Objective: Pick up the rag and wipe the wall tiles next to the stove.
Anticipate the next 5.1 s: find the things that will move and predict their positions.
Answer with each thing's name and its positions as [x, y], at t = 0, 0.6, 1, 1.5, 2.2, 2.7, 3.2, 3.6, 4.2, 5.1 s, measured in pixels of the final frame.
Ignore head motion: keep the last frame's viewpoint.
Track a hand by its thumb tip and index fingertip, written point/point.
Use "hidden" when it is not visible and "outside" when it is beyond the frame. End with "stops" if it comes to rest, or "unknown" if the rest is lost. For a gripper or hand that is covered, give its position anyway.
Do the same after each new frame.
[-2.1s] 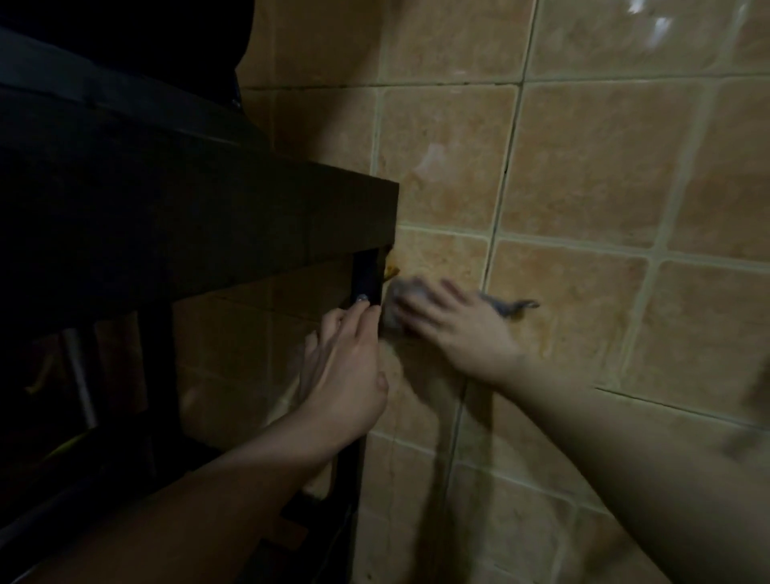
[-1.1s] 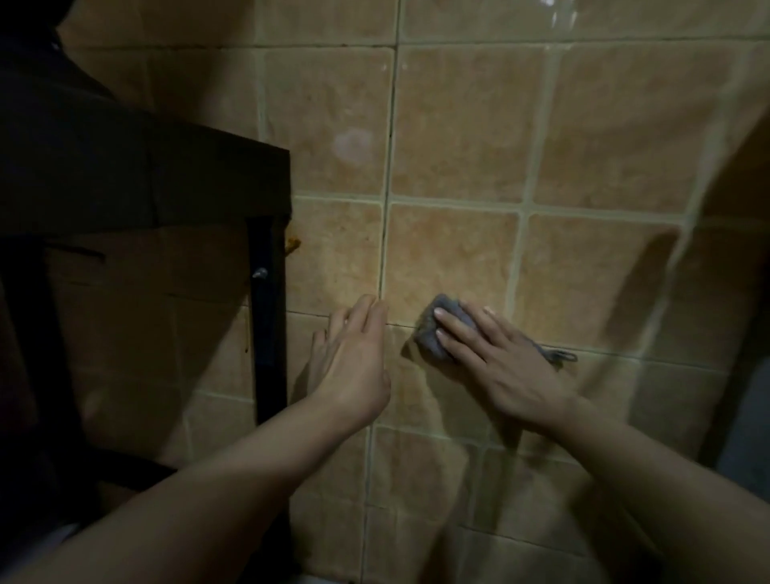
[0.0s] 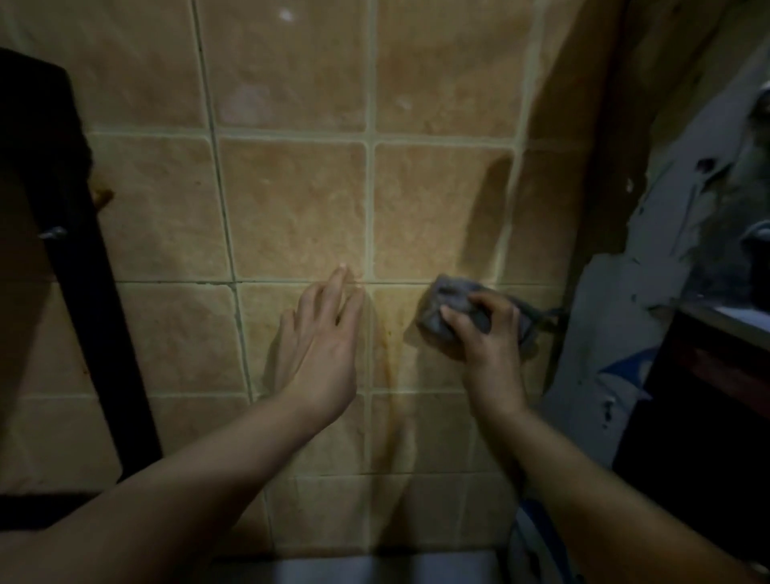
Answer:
gray rag: [467, 313] [457, 403] [400, 316] [321, 292] [250, 386] [178, 360] [184, 393] [227, 466] [265, 469] [386, 440]
left hand: [343, 347]/[360, 277] [339, 413]/[356, 341] [322, 424]/[330, 352] [271, 427]/[267, 354] [169, 452]/[155, 380] [140, 452]/[117, 378] [137, 471]/[113, 405] [149, 502]/[140, 433] [195, 512]/[197, 444] [329, 504]/[330, 436]
right hand: [449, 323]/[453, 296] [434, 405]/[436, 393] [398, 340]/[384, 305] [331, 317]/[312, 280] [253, 407]/[232, 382] [183, 386]/[159, 355] [186, 413]/[165, 383] [243, 486]/[211, 469] [270, 474]/[253, 458] [390, 447]/[381, 423]

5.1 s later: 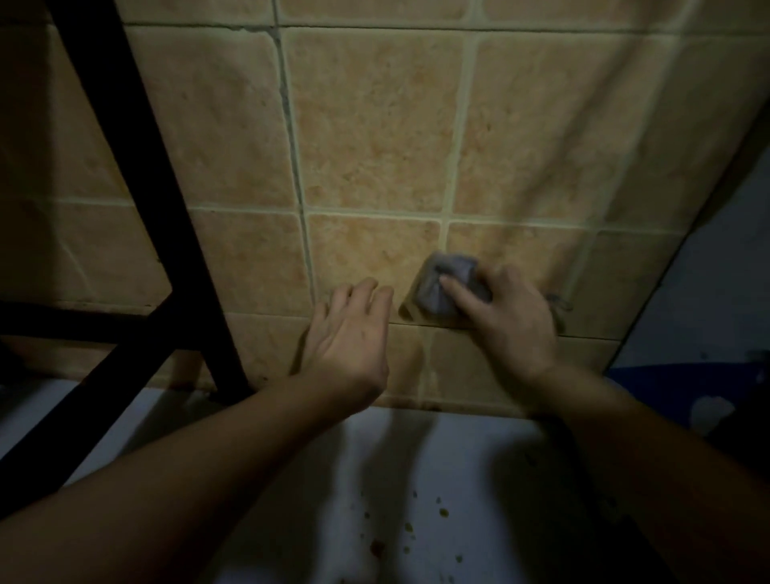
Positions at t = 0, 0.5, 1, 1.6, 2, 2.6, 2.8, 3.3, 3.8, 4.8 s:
gray rag: [457, 287] [518, 278] [537, 312] [438, 319] [396, 297] [325, 320] [317, 355] [267, 325] [264, 361] [273, 370]
left hand: [390, 343]/[392, 272] [444, 341]/[455, 272] [453, 374]/[461, 305] [399, 378]/[389, 324] [343, 391]/[341, 330] [280, 406]/[261, 345] [275, 416]/[252, 358] [246, 413]/[216, 361] [252, 434]/[215, 380] [254, 444]/[227, 386]
right hand: [462, 295]/[453, 266] [517, 286]/[512, 269] [547, 322]/[543, 295] [448, 339]/[440, 305] [403, 321]/[399, 281] [334, 340]/[316, 309] [318, 363]/[307, 336] [278, 333]/[263, 307] [257, 392]/[261, 362] [273, 405]/[262, 379]

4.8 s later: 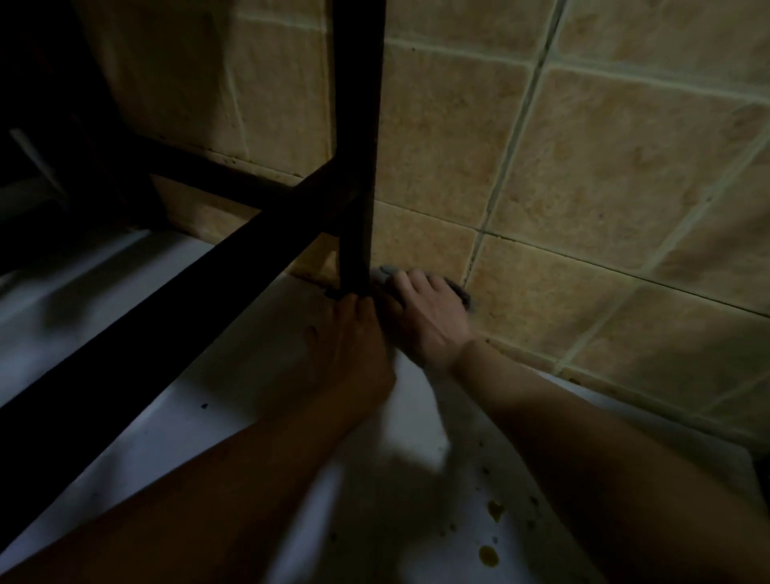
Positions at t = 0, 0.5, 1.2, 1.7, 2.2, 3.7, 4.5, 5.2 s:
gray rag: [407, 283] [491, 316] [511, 331] [414, 290] [458, 317] [579, 341] [604, 376] [722, 408]
left hand: [380, 354]/[363, 284] [422, 363]/[406, 295] [444, 367]/[438, 302] [388, 353]/[367, 292] [400, 369]/[383, 302] [517, 377]/[516, 322] [575, 397]/[577, 346] [594, 411]/[600, 351]
right hand: [398, 320]/[393, 289] [492, 335]/[489, 319] [512, 347]/[505, 334] [385, 308]/[380, 290] [445, 341]/[456, 343] [578, 371]/[564, 341] [619, 397]/[603, 382] [738, 395]/[742, 401]

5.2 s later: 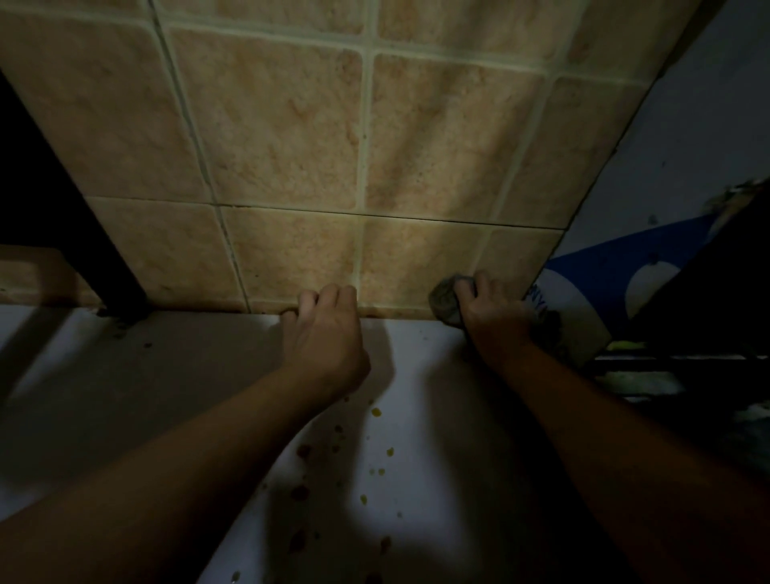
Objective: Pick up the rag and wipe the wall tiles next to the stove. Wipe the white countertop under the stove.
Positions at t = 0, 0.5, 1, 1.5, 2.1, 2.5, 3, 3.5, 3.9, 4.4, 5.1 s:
gray rag: [460, 300] [448, 302] [414, 270] [287, 254] [51, 157] outside outside outside outside outside outside
left hand: [358, 337]/[354, 286] [342, 343]/[335, 292] [286, 348]/[276, 289] [192, 322]/[163, 244] outside outside outside outside outside outside outside
right hand: [464, 287]/[470, 290] [459, 313]/[470, 289] [417, 290]/[429, 257] [310, 263]/[289, 233] [92, 111]/[68, 55] outside outside outside outside outside outside

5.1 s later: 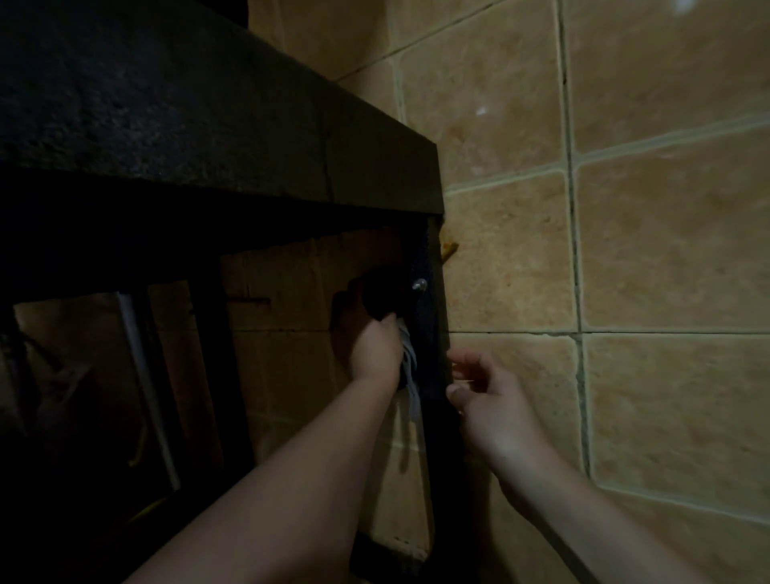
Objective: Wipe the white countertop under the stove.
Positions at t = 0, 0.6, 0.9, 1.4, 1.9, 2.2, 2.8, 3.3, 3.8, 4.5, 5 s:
gray rag: [395, 323] [392, 318] [401, 381] [413, 511] [410, 524] [414, 540] [343, 531] [364, 535] [361, 531] [423, 518] outside
left hand: [385, 306]/[366, 303] [384, 297]/[364, 276] [393, 385]/[397, 350] [405, 497]/[416, 476] [403, 523]/[409, 511] [417, 541]/[426, 526] [338, 522]/[346, 503] [358, 517]/[355, 508] [348, 508]/[343, 498] [407, 513]/[420, 492] outside
right hand: [447, 381]/[439, 350] [447, 377]/[439, 346] [457, 435]/[445, 405] [463, 499]/[450, 461] [472, 518]/[456, 496] [465, 517]/[452, 483] [467, 535]/[458, 498] [475, 521]/[465, 487] [476, 527]/[466, 495] outside/[538, 579] outside

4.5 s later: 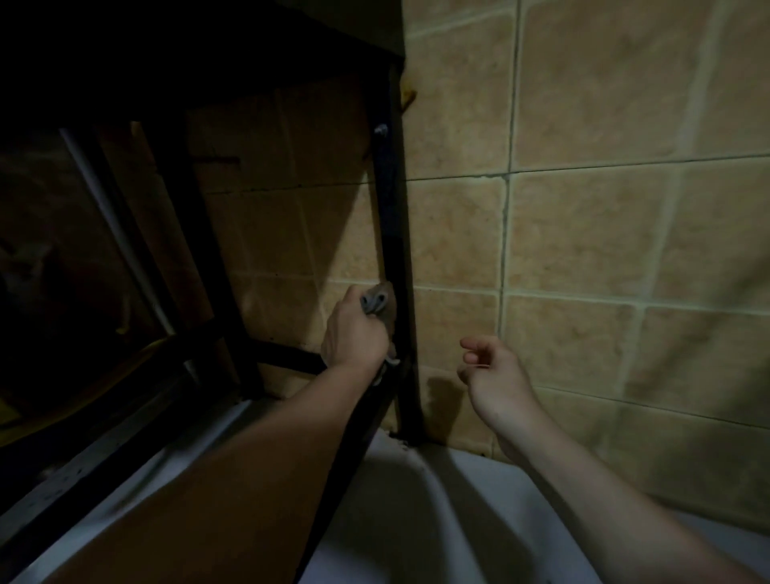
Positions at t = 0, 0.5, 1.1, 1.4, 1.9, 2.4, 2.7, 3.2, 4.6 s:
gray rag: [379, 313] [503, 458] [652, 501] [610, 535] [693, 545] [617, 517] [613, 495] [561, 481] [418, 466]
left hand: [368, 310]/[377, 298] [483, 419]/[471, 395] [501, 524]/[492, 485] [504, 539]/[504, 499] [541, 529]/[547, 492] [510, 523]/[508, 481] [465, 526]/[464, 481] [443, 527]/[434, 485] [420, 525]/[381, 472]
right hand: [462, 367]/[454, 341] [517, 437]/[504, 439] [649, 520]/[664, 484] [594, 576]/[597, 520] [686, 563]/[680, 531] [609, 529]/[609, 509] [593, 503]/[616, 489] [542, 498]/[547, 474] [417, 481]/[409, 462]

